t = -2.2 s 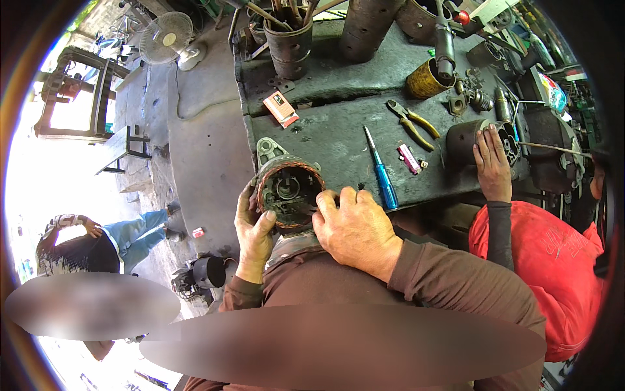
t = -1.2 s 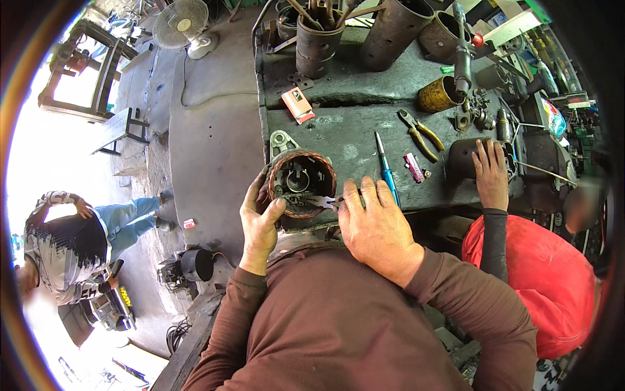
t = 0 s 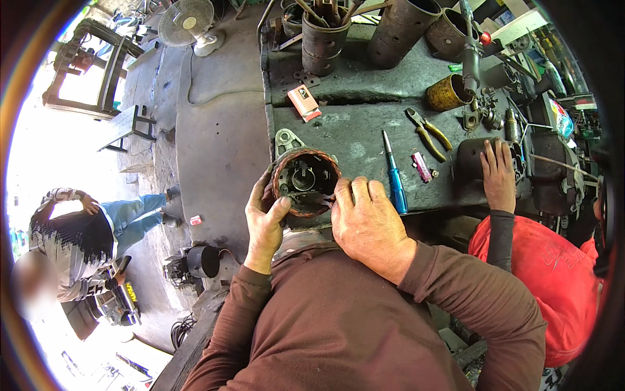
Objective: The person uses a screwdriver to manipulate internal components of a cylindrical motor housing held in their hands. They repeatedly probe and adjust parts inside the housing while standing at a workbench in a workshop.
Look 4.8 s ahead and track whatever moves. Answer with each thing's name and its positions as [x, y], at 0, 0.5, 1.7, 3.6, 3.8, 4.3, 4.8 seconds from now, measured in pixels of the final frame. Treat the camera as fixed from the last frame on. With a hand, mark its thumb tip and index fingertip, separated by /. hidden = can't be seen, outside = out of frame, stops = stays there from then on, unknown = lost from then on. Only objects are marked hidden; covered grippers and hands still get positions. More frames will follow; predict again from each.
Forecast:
left hand: [287, 197]/[274, 168] [287, 197]/[274, 169] [300, 205]/[279, 170] [295, 210]/[276, 175] [294, 207]/[276, 173] stops
right hand: [341, 215]/[345, 193] [340, 214]/[345, 197] [338, 214]/[343, 199] [335, 228]/[348, 217] [339, 225]/[347, 215] stops

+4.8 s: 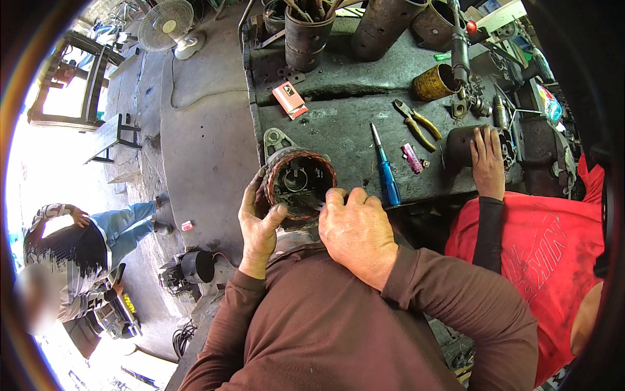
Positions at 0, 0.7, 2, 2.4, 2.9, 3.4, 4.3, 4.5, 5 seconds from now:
cylindrical motor housing with copper windings: [298, 183] [298, 179] [297, 175] [319, 177] [333, 191] [334, 199] stops
needle-nose pliers: [316, 206] [311, 197] [381, 208] [385, 217] [361, 220] [355, 224] [351, 225] [349, 224] [345, 220]
left hand: [284, 206]/[264, 171] [286, 201]/[267, 168] [278, 187]/[265, 158] [298, 178]/[296, 141] [321, 208]/[301, 158] [327, 225]/[298, 173] stops
right hand: [332, 218]/[339, 208] [332, 212]/[339, 200] [380, 225]/[392, 218] [385, 237]/[395, 230] [375, 236]/[379, 230] [363, 239]/[368, 230] [361, 241]/[368, 238] [360, 242]/[367, 238] [358, 237]/[363, 231]

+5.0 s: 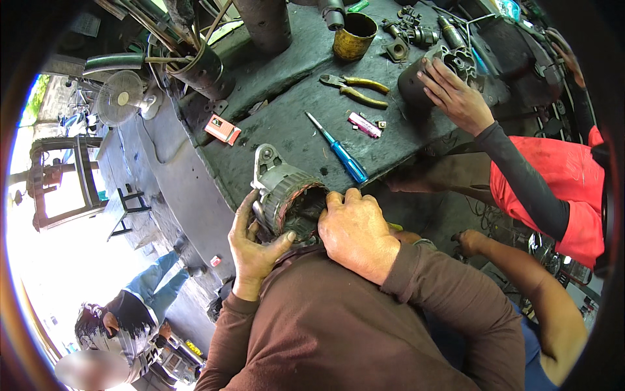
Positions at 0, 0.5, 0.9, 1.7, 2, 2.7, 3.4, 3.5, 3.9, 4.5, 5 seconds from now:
cylindrical motor housing with copper windings: [293, 203] [291, 199] [288, 197] [288, 193] [285, 195] [289, 193] [286, 193] [284, 193] [279, 192] [284, 195] [286, 194]
left hand: [294, 231]/[256, 191] [289, 226]/[251, 187] [283, 219]/[249, 183] [282, 212]/[251, 178] [278, 216]/[248, 181] [283, 212]/[252, 177] [279, 213]/[248, 179] [277, 213]/[246, 179] [270, 211]/[244, 180] [278, 216]/[247, 180] [280, 215]/[248, 180]
right hand: [330, 230]/[338, 222] [334, 227]/[341, 221] [328, 226]/[335, 217] [332, 225]/[338, 216] [326, 223]/[333, 214] [329, 226]/[339, 215] [326, 226]/[337, 215] [325, 225]/[335, 213] [324, 221]/[330, 210] [328, 224]/[336, 212] [330, 226]/[338, 214]

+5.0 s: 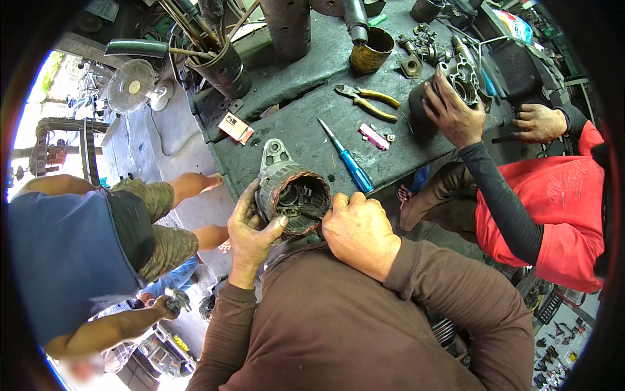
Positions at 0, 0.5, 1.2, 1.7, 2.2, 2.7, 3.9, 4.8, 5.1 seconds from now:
cylindrical motor housing with copper windings: [294, 196] [292, 198] [288, 196] [274, 200] [278, 204] [283, 206] stops
needle-nose pliers: [316, 217] [314, 213] [318, 213] [298, 214] [293, 216] [295, 224] [294, 232] [299, 228] [304, 231]
left hand: [286, 216]/[257, 179] [286, 219]/[255, 183] [276, 215]/[252, 181] [256, 221]/[241, 189] [268, 235]/[244, 196] [277, 239]/[247, 197] [280, 238]/[247, 199] [279, 242]/[248, 203] [280, 244]/[249, 203]
right hand: [334, 231]/[342, 220] [335, 226]/[342, 217] [334, 227]/[341, 217] [310, 227]/[315, 213] [306, 233]/[312, 219] [309, 238]/[316, 223] [313, 241]/[319, 231] [320, 234]/[325, 222] [323, 237]/[328, 227]

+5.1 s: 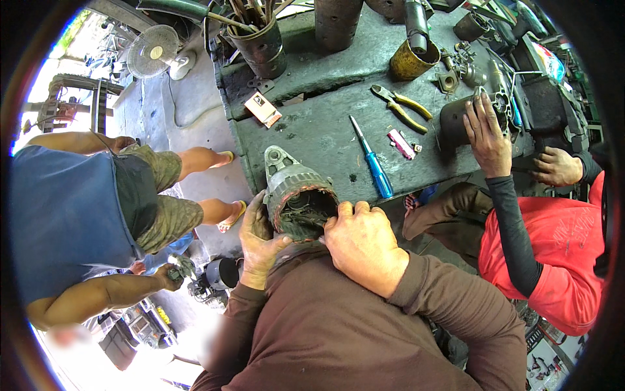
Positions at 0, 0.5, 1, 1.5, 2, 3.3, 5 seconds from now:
needle-nose pliers: [318, 228] [318, 234] [315, 225] [322, 226] [330, 213] [322, 230] [324, 227]
right hand: [337, 238]/[343, 227] [326, 247]/[342, 239] [332, 236]/[337, 223] [329, 236]/[343, 227] [331, 223]/[353, 214] [329, 242]/[344, 231] [340, 236]/[344, 226]

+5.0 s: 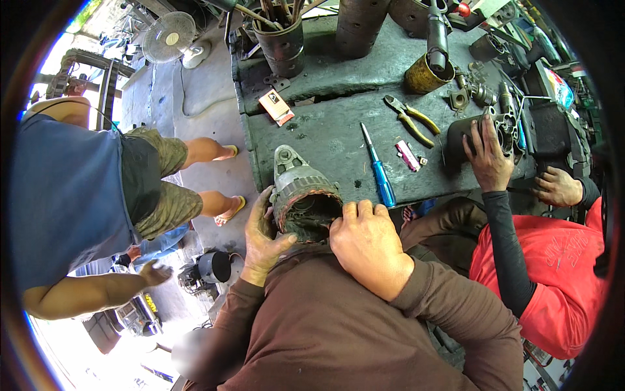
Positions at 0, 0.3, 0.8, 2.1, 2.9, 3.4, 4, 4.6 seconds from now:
needle-nose pliers: [325, 226] [323, 213] [320, 212] hidden [321, 202] [328, 228] [318, 223] [319, 223]
left hand: [298, 237]/[269, 186] [297, 231]/[270, 182] [297, 228]/[269, 180] [295, 221]/[271, 177] [293, 220]/[270, 180] [298, 233]/[271, 183] [296, 229]/[269, 182] [298, 225]/[273, 180]
right hand: [341, 236]/[345, 227] [331, 226]/[337, 212] [332, 224]/[337, 211] [328, 221]/[332, 206] [336, 217]/[343, 205] [324, 238]/[344, 242] [319, 227]/[335, 246] [319, 231]/[336, 243]

